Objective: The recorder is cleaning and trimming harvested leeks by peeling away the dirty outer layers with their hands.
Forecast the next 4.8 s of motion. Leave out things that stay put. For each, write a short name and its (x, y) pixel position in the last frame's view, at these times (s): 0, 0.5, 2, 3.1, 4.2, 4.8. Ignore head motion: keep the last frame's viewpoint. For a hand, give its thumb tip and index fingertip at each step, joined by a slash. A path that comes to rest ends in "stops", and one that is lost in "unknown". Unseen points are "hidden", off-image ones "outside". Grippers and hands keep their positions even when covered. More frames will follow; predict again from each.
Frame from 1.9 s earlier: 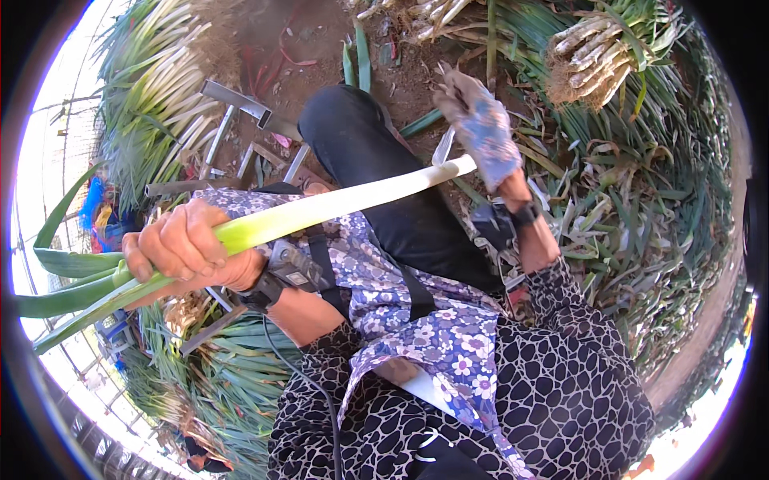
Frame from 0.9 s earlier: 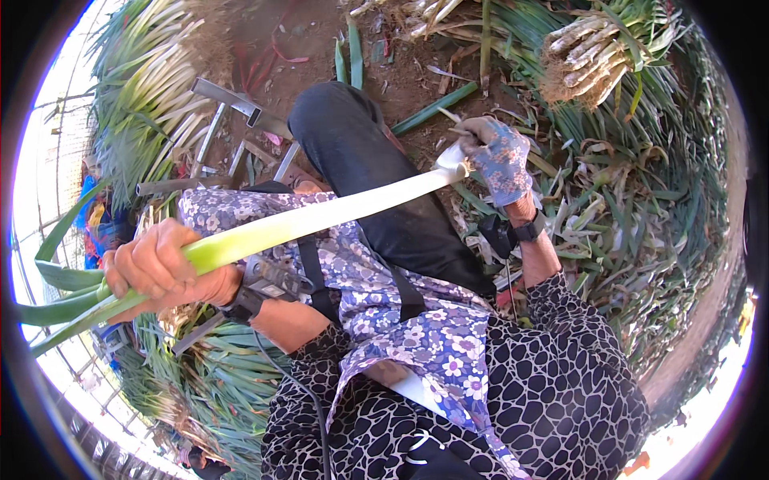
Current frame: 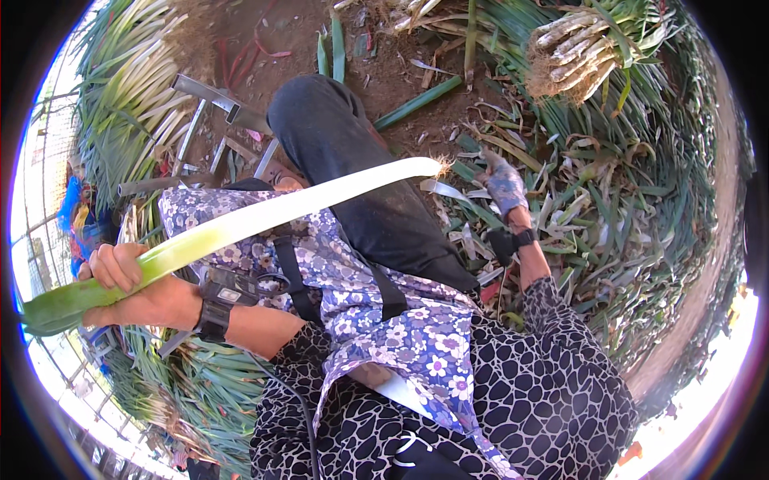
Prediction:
long leek with green leaves: (222, 230) (232, 213) (225, 215) (219, 214) (210, 208) (226, 199)
left hand: (84, 323)/(91, 284) (108, 269)/(121, 251) (112, 268)/(124, 262) (116, 251)/(113, 255) (103, 236)/(106, 251) (113, 242)/(118, 256)
right hand: (479, 180)/(486, 152) (422, 181)/(415, 120) (425, 171)/(404, 131) (432, 163)/(413, 116) (437, 173)/(421, 168) (487, 156)/(478, 122)

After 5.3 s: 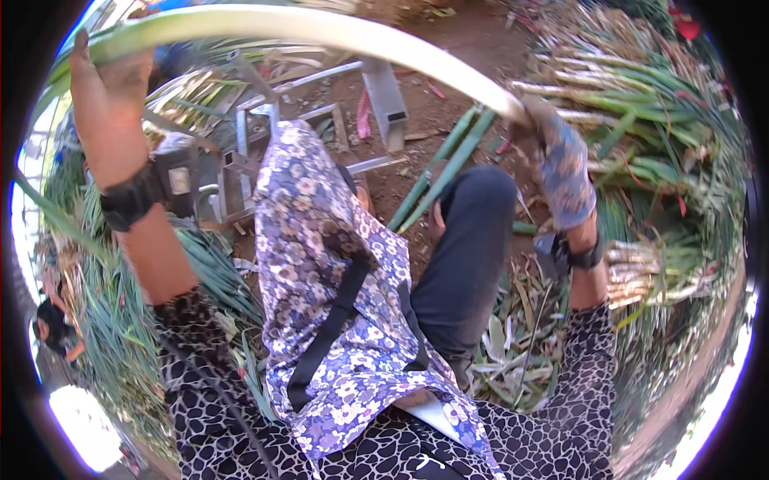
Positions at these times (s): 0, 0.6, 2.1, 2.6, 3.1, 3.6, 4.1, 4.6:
long leek with green leaves: (264, 22) (248, 139) (258, 168) stops
left hand: (90, 40)/(117, 17) (196, 144)/(203, 147) (228, 206)/(229, 199) (369, 272)/(364, 262) (324, 366)/(322, 342) (337, 381)/(342, 368) (338, 390)/(341, 371) (340, 372)/(331, 364)
right hand: (515, 132)/(523, 104) (398, 110)/(390, 101) (373, 98)/(351, 83) (359, 112)/(357, 110) (390, 106)/(385, 107) (384, 109)/(380, 110) (377, 111)/(378, 114) (377, 116)/(377, 111)

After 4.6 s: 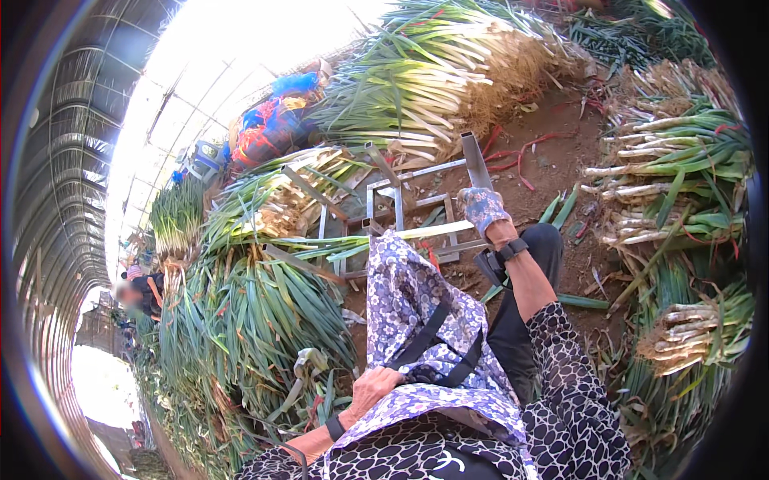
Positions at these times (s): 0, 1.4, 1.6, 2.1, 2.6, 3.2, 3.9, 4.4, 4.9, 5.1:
left hand: (405, 388)/(400, 381) (408, 398)/(400, 391) (406, 405)/(403, 399) (346, 289)/(350, 287) (373, 227)/(362, 220) (381, 227)/(374, 222) (349, 220)/(340, 217) (437, 372)/(441, 378) (418, 339)/(422, 346) (419, 322)/(423, 329)
right hand: (463, 204)/(463, 200) (467, 201)/(466, 201) (465, 203)/(464, 197) (479, 207)/(475, 202) (469, 220)/(462, 200) (502, 185)/(505, 180) (455, 155)/(459, 150) (538, 126)/(540, 122) (517, 183)/(516, 180) (492, 143)/(491, 143)

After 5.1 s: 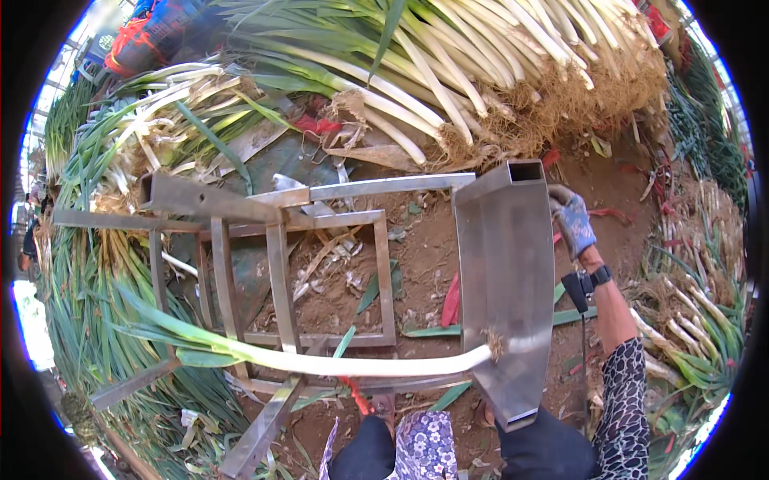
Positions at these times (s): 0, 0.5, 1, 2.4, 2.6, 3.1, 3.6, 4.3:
thick leek with green leaves: hidden (375, 104) (351, 74) hidden hidden outside hidden hidden
right hand: (544, 198)/(539, 192) (456, 132)/(449, 116) (429, 130)/(434, 115) unknown

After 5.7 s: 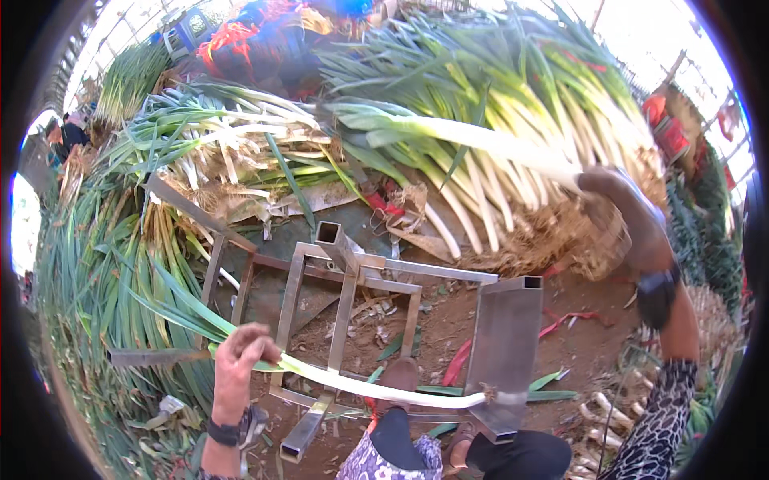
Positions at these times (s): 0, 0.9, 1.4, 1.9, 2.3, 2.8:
leek with blue-green leaves: (463, 134) (313, 339) (336, 359) (347, 378) (347, 378) (341, 370)
left hand: (260, 343)/(266, 333) (255, 302)/(276, 294) (298, 368)/(301, 346) (299, 365)/(300, 361) (294, 374)/(298, 360) (307, 359)/(316, 338)
right hand: (599, 203)/(589, 186) (488, 367)/(486, 351) (481, 366)/(473, 360) (466, 423)/(471, 400) (439, 405)/(446, 385) (430, 387)/(435, 367)

